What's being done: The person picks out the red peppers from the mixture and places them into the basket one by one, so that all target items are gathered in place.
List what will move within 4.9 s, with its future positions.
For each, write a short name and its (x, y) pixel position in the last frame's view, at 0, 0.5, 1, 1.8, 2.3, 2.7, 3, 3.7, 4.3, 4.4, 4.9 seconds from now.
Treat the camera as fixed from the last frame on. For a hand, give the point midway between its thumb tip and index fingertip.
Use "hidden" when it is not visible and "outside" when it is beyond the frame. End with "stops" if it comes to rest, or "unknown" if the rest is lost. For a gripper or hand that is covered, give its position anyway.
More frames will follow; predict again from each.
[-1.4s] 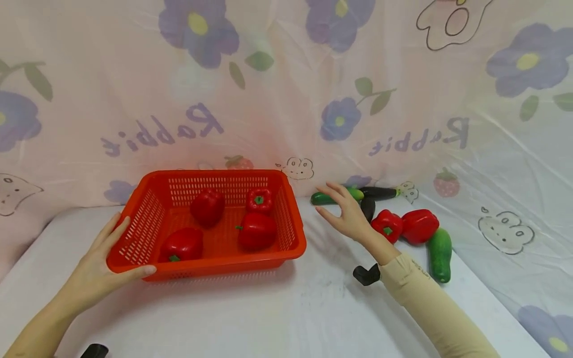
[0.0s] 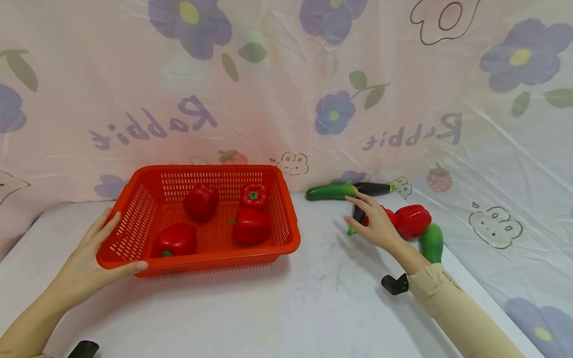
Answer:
red bell pepper: (381, 220) (381, 220) (381, 220) (378, 220) (378, 219) (379, 219) (380, 216) (371, 209) (360, 207) (358, 206) (347, 205)
right hand: (350, 209) (358, 215) (366, 219) (373, 223) (376, 223) (378, 221) (379, 218) (369, 212) (359, 208) (357, 208) (346, 207)

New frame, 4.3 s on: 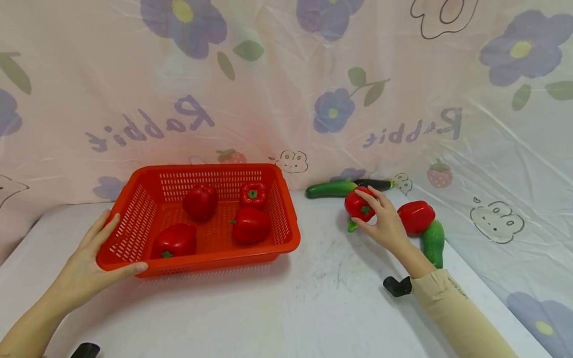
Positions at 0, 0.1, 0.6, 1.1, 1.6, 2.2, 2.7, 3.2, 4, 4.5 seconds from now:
red bell pepper: (360, 205) (358, 204) (347, 203) (339, 200) (327, 195) (317, 189) (311, 184) (298, 185) (268, 203) (247, 211)
right hand: (359, 206) (358, 206) (346, 205) (337, 202) (326, 198) (318, 192) (311, 187) (298, 188) (268, 205) (247, 211)

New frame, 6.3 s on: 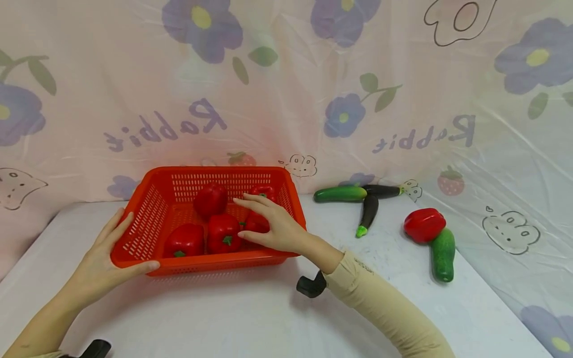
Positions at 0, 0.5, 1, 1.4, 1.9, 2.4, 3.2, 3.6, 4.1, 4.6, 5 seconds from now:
right hand: (237, 219) (248, 215) (266, 211) (280, 209) (295, 209) (306, 210) (319, 215) (328, 216) (341, 217) (351, 217) (360, 216)

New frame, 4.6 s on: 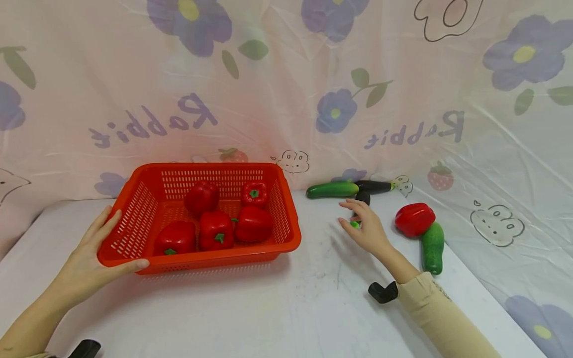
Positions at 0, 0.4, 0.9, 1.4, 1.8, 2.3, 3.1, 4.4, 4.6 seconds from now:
right hand: (343, 213) (352, 211) (361, 211) (371, 213) (380, 217) (390, 220) (405, 216) stops

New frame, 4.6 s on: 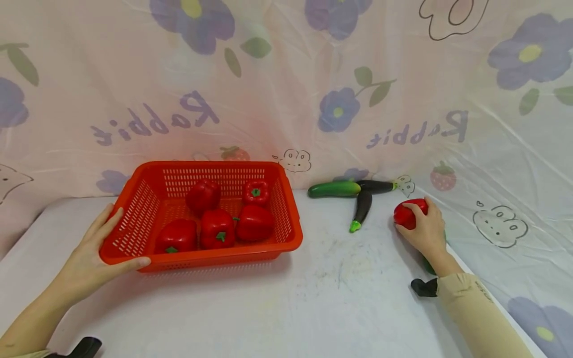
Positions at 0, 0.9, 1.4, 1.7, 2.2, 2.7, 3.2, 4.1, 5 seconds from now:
red bell pepper: (411, 214) (398, 205) (389, 202) (383, 201) (374, 201) (362, 201) (351, 200) (331, 183) (312, 165)
right hand: (409, 217) (396, 210) (385, 206) (379, 205) (369, 206) (358, 207) (347, 208) (327, 191) (308, 173)

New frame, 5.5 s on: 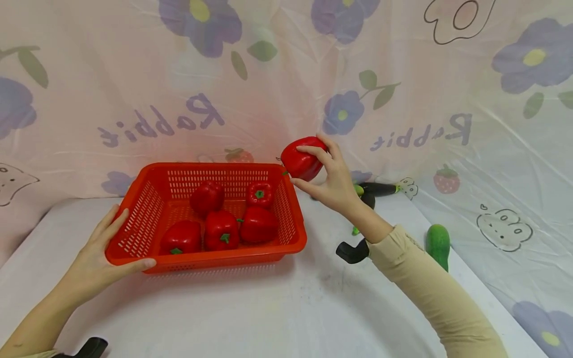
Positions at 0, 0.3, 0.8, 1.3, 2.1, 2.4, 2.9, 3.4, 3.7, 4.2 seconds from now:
red bell pepper: (304, 158) (293, 154) (276, 151) (261, 151) (247, 155) (244, 161) (238, 172) (237, 184) (238, 191) (234, 200)
right hand: (299, 165) (289, 161) (271, 157) (255, 157) (239, 160) (236, 166) (230, 178) (230, 190) (232, 194) (235, 186)

